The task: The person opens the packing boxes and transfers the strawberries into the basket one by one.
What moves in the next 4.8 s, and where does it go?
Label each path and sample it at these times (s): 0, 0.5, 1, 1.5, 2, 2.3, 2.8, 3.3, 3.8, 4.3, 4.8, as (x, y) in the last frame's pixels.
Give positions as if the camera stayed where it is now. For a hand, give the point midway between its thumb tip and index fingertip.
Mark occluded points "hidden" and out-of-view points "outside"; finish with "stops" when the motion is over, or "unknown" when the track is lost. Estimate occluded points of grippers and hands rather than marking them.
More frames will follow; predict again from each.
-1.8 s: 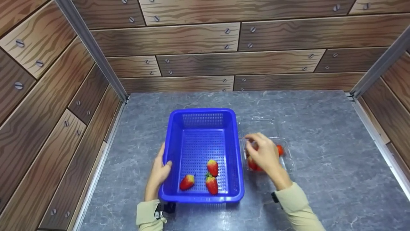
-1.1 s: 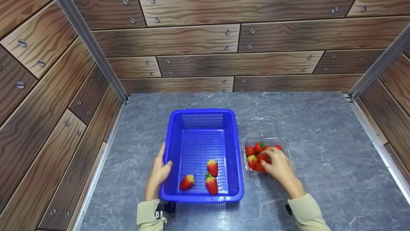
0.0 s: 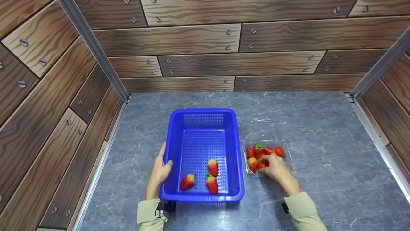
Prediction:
long red strawberry with yellow top: hidden (270, 162) (270, 157) (261, 149) (244, 146) (230, 147) (217, 148) (215, 151) (213, 152) stops
right hand: (264, 168) (271, 167) (272, 161) (263, 152) (246, 149) (233, 150) (221, 151) (218, 154) (218, 156) stops

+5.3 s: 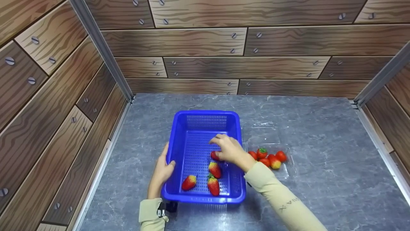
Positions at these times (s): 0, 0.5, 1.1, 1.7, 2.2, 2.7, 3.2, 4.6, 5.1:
round red strawberry with green leaves: (262, 153) (262, 153) (262, 153) (262, 153) (262, 156) (262, 157) (262, 153) (215, 145) (201, 146)
right hand: (219, 150) (233, 139) (254, 142) (265, 157) (265, 160) (265, 160) (264, 156) (218, 149) (206, 150)

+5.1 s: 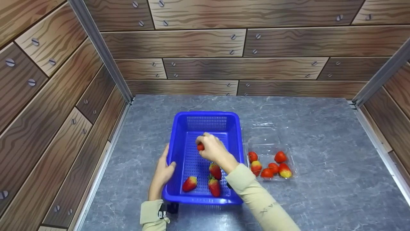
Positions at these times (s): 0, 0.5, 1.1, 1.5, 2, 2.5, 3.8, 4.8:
round red strawberry with green leaves: (201, 147) (198, 157) (198, 161) stops
small round red strawberry: (273, 168) (273, 168) (273, 168) (273, 168) (273, 168) (273, 168) (270, 166) (274, 153)
right hand: (206, 151) (203, 160) (205, 163) (203, 157) (214, 143) (241, 137) (274, 171) (276, 157)

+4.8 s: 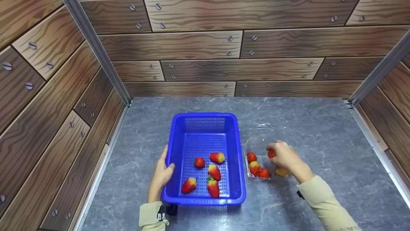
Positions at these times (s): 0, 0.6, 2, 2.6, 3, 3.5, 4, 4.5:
small round red strawberry: (272, 153) (253, 149) (195, 172) (194, 175) (195, 175) stops
right hand: (274, 157) (255, 151) (202, 173) (203, 177) (201, 174) (200, 164) (218, 151) (251, 151)

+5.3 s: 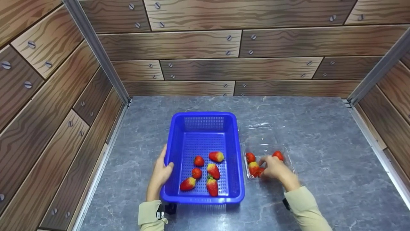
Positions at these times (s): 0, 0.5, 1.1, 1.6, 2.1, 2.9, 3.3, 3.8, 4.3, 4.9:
small round red strawberry: (261, 171) (263, 168) (265, 160) (258, 152) (235, 141) (222, 144) (219, 144) (217, 146) stops
right hand: (265, 172) (267, 173) (266, 167) (258, 158) (236, 147) (225, 148) (223, 147) (221, 152) (222, 155) (223, 155)

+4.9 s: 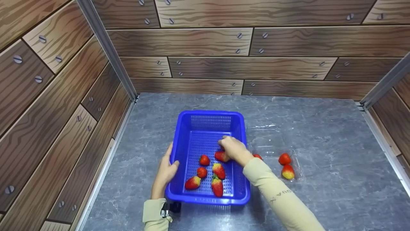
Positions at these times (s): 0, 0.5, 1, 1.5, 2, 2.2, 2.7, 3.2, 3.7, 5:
long red strawberry with yellow top: (261, 171) (261, 171) (261, 171) (261, 171) (261, 171) (261, 171) (261, 171) (262, 170) (263, 168) (245, 140)
right hand: (229, 155) (228, 155) (224, 150) (229, 143) (243, 143) (252, 145) (266, 164) (263, 171) (265, 171) (245, 144)

